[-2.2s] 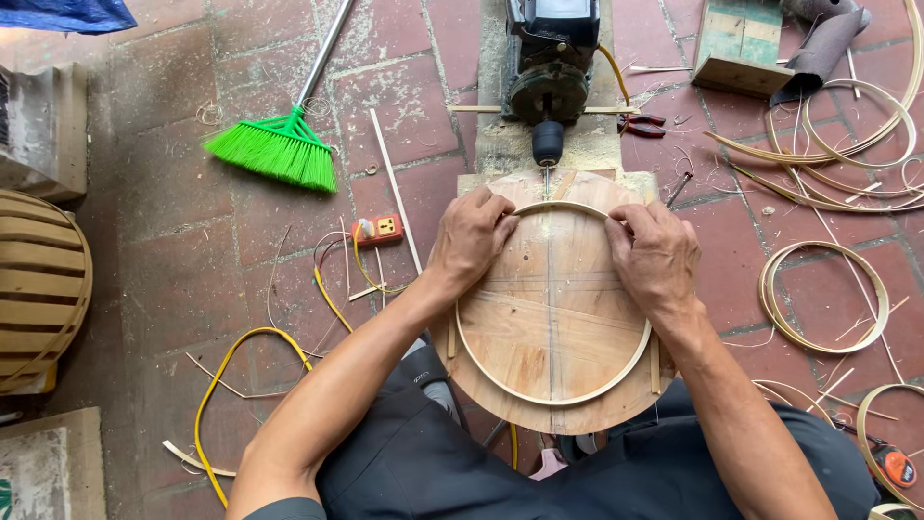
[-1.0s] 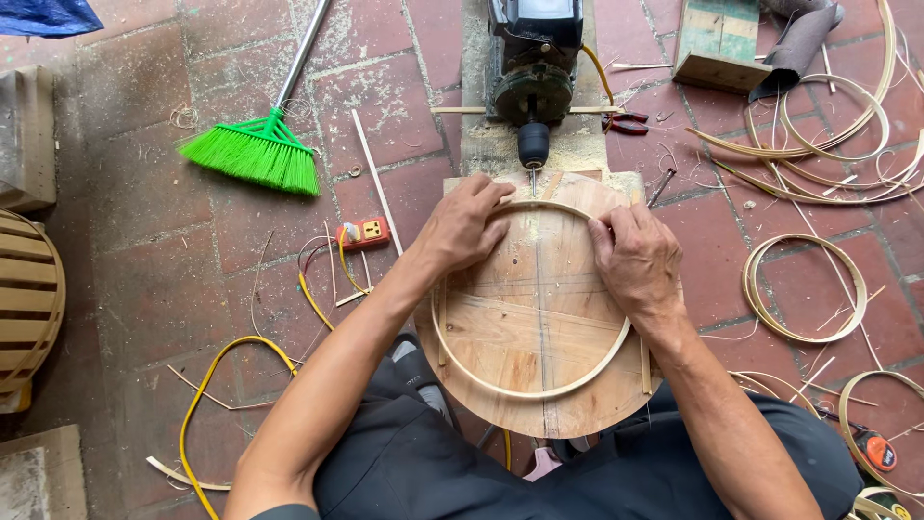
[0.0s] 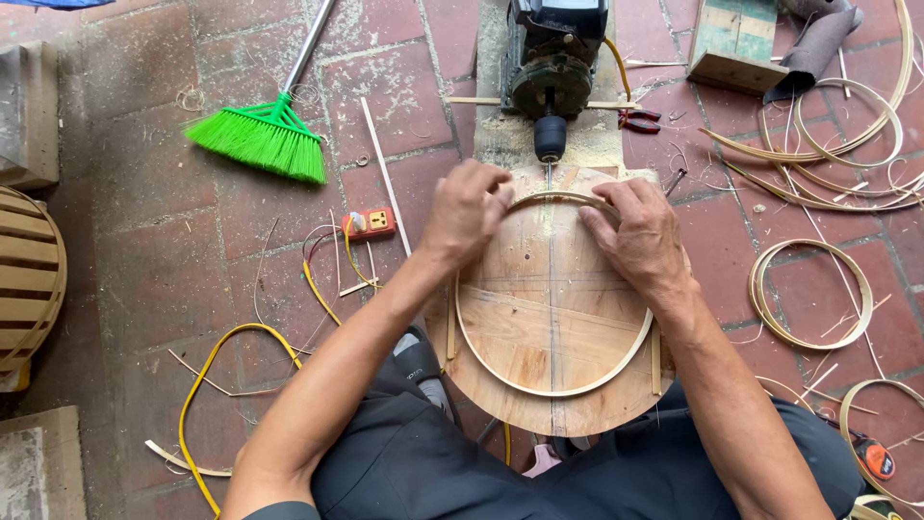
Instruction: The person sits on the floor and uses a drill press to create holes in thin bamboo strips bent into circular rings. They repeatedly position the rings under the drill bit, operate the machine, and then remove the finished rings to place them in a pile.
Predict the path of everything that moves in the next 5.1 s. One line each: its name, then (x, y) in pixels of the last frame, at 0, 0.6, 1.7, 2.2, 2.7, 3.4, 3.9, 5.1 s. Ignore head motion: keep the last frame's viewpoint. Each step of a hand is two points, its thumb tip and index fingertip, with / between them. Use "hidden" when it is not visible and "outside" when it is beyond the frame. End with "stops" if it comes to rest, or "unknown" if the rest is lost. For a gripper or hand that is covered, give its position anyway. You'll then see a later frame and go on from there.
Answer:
thin bamboo ring: (554, 295) (570, 284) (565, 277) (568, 279) (576, 278) (568, 318) (556, 305) (550, 267)
left hand: (510, 188)/(506, 185) (548, 189)/(540, 181) (538, 176)/(534, 177) (545, 176)/(536, 177) (555, 173)/(546, 172) (496, 226)/(488, 223) (508, 227)/(495, 212) (500, 190)/(486, 183)
right hand: (586, 212)/(599, 193) (598, 191)/(613, 188) (589, 183)/(608, 184) (593, 182)/(610, 183) (604, 179)/(623, 179) (625, 238)/(625, 226) (605, 221)/(613, 221) (590, 192)/(593, 184)

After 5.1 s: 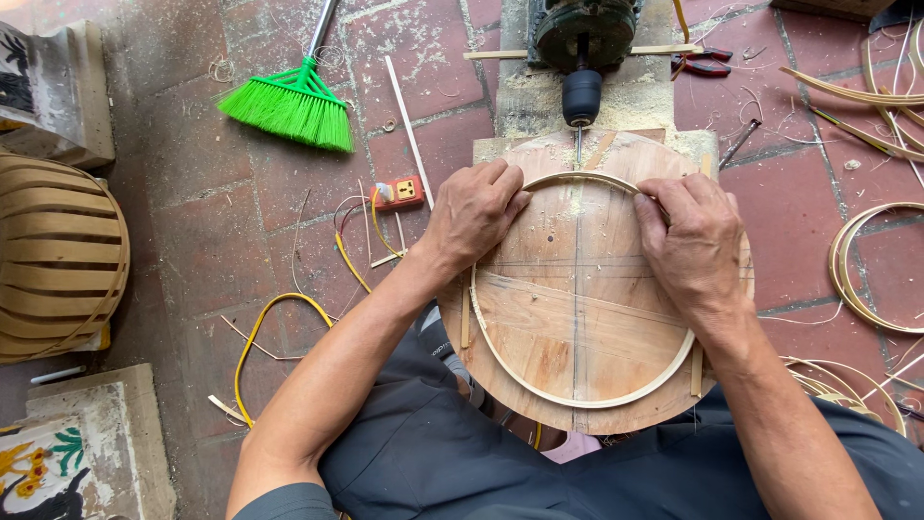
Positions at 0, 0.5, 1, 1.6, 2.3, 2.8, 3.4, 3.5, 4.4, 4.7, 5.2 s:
thin bamboo ring: (583, 289) (584, 288) (580, 288) (584, 284) (580, 286) (577, 286) (581, 284) (582, 284) (586, 321) (581, 347) (589, 318)
left hand: (527, 196)/(510, 189) (530, 195)/(513, 186) (543, 183)/(526, 176) (540, 184)/(524, 178) (542, 181)/(525, 177) (540, 182)/(519, 174) (544, 177)/(525, 169) (544, 177)/(524, 169) (547, 200)/(528, 198) (500, 233)/(487, 230) (523, 243)/(508, 220)
right hand: (638, 199)/(642, 189) (636, 196)/(643, 187) (633, 195)/(642, 188) (634, 191)/(644, 185) (631, 192)/(645, 187) (630, 187)/(644, 185) (633, 182)/(649, 181) (633, 183)/(649, 181) (643, 213)/(654, 203) (677, 297)/(699, 287) (669, 238)/(684, 233)

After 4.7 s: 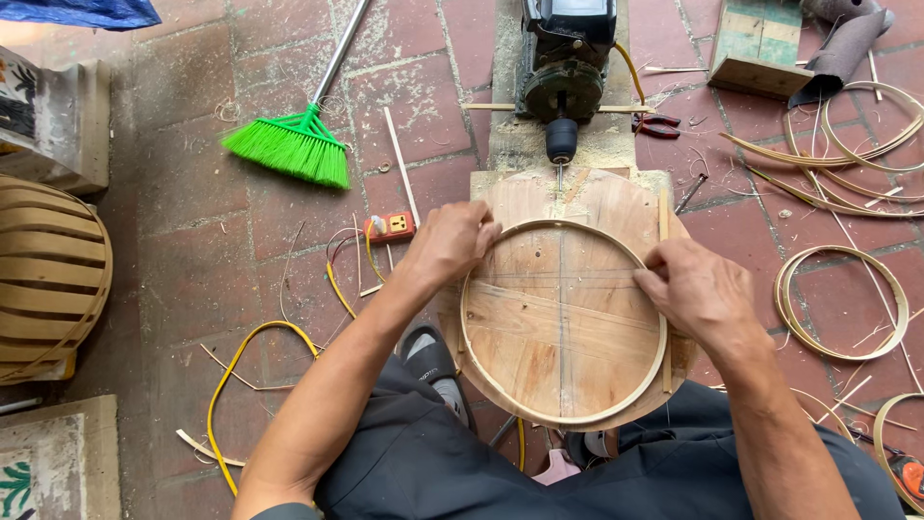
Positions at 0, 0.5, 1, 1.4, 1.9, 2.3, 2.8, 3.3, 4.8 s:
thin bamboo ring: (563, 321) (570, 295) (570, 288) (573, 280) (569, 281) (570, 280) (569, 280) (565, 271) (560, 268)
left hand: (497, 225)/(485, 224) (515, 235)/(503, 216) (527, 210)/(510, 209) (529, 202)/(515, 204) (524, 202)/(507, 205) (521, 205)/(506, 210) (542, 198)/(527, 190) (533, 186)/(519, 181) (526, 185)/(513, 180)
right hand: (638, 276)/(654, 270) (630, 228)/(641, 224) (616, 213)/(626, 212) (610, 206)/(626, 206) (627, 213)/(635, 211) (624, 211)/(632, 208) (621, 205)/(632, 204) (606, 191)/(620, 189) (604, 191)/(618, 188)

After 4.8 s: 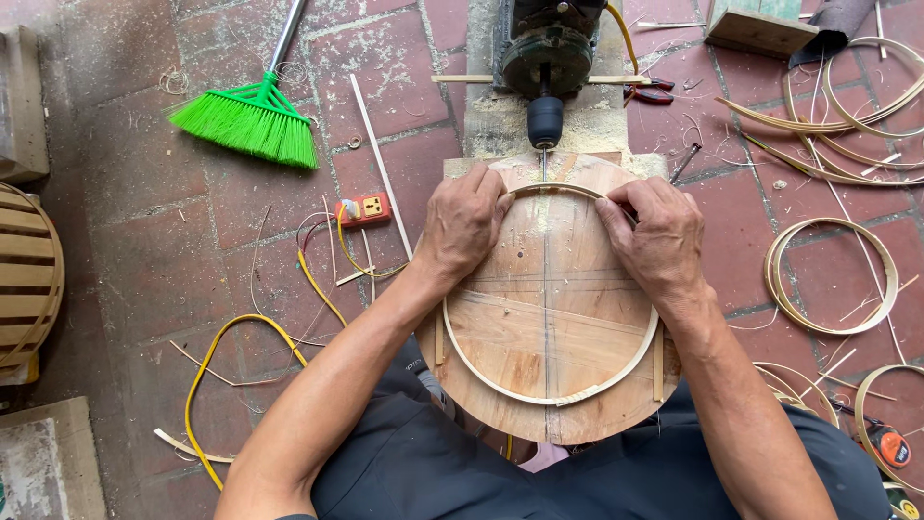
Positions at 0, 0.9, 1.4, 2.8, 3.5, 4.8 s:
thin bamboo ring: (550, 293) (554, 289) (551, 285) (556, 327) (567, 328) (553, 302)
left hand: (511, 198)/(495, 194) (513, 193)/(497, 189) (512, 189)/(495, 186) (489, 246)/(475, 238) (506, 244)/(496, 222) (511, 207)/(491, 200)
right hand: (600, 203)/(615, 201) (603, 200)/(617, 202) (601, 195)/(615, 198) (653, 287)/(663, 276) (590, 260)/(607, 219) (615, 219)/(628, 221)

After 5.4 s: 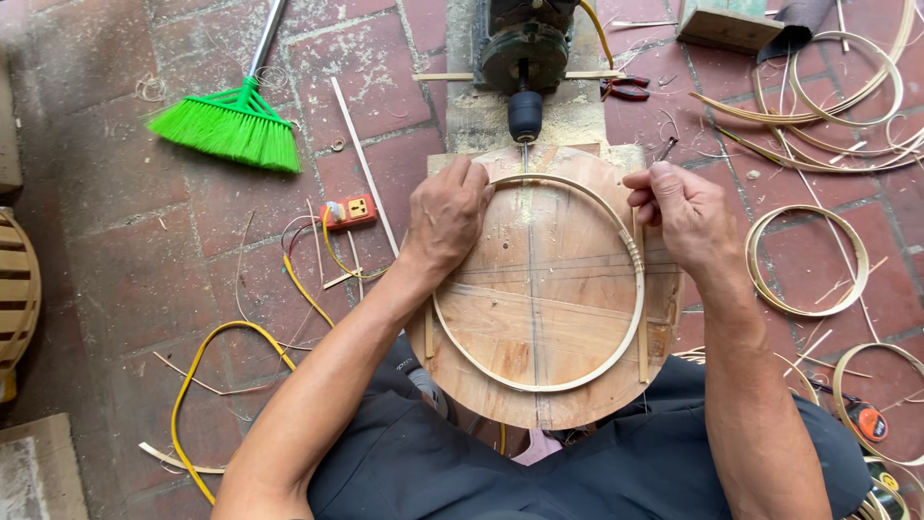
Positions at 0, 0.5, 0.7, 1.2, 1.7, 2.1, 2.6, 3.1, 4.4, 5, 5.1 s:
thin bamboo ring: (537, 282) (536, 286) (537, 285) (538, 279) (540, 278) (540, 279) (541, 276) (538, 273) (542, 284) (554, 320) (559, 305)
left hand: (491, 186)/(476, 184) (491, 191)/(478, 188) (491, 191)/(476, 189) (492, 185)/(476, 184) (486, 167)/(477, 174) (496, 185)/(484, 182) (494, 185)/(480, 180) (492, 179)/(477, 179) (496, 183)/(479, 181) (502, 230)/(491, 216) (488, 225)/(484, 207)
right hand: (653, 163)/(624, 176) (613, 223)/(614, 210) (613, 222)/(615, 210) (606, 207)/(613, 205) (608, 206)/(614, 204) (602, 206)/(611, 210) (600, 201)/(612, 205) (596, 197)/(609, 202) (600, 198)/(618, 202) (608, 236)/(610, 217) (605, 230)/(614, 208)

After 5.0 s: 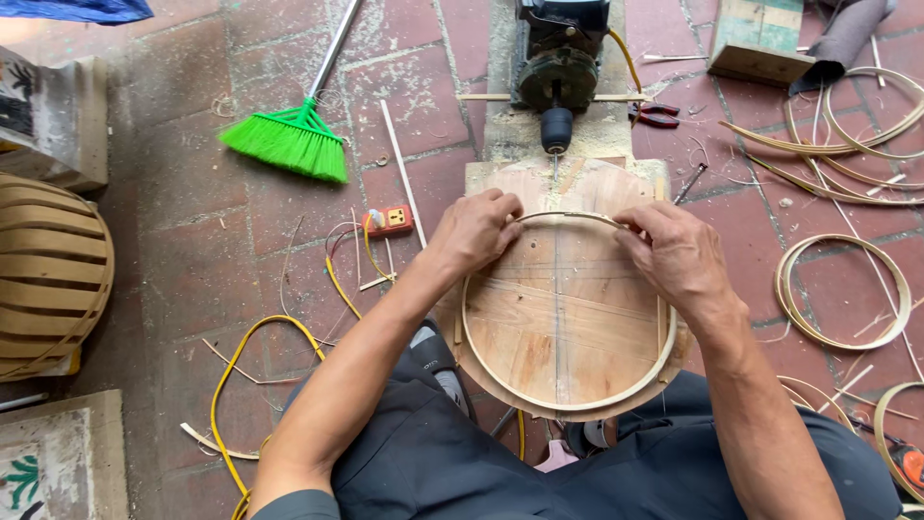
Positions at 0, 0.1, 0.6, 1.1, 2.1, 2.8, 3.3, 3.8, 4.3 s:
thin bamboo ring: (567, 309) (573, 297) (559, 277) (558, 271) (559, 270) (561, 272) (561, 278) stops
left hand: (524, 225)/(515, 213) (512, 221)/(509, 205) (513, 202)/(497, 198) (507, 200)/(491, 197) (508, 198)/(493, 196) (509, 198)/(493, 198) (511, 201)/(493, 202) stops
right hand: (620, 234)/(623, 217) (619, 229)/(628, 210) (611, 204)/(620, 197) (611, 196)/(616, 190) (607, 197)/(613, 192) (616, 197)/(617, 188) (617, 203)/(617, 192) (622, 210)/(618, 197) (620, 211)/(616, 198)

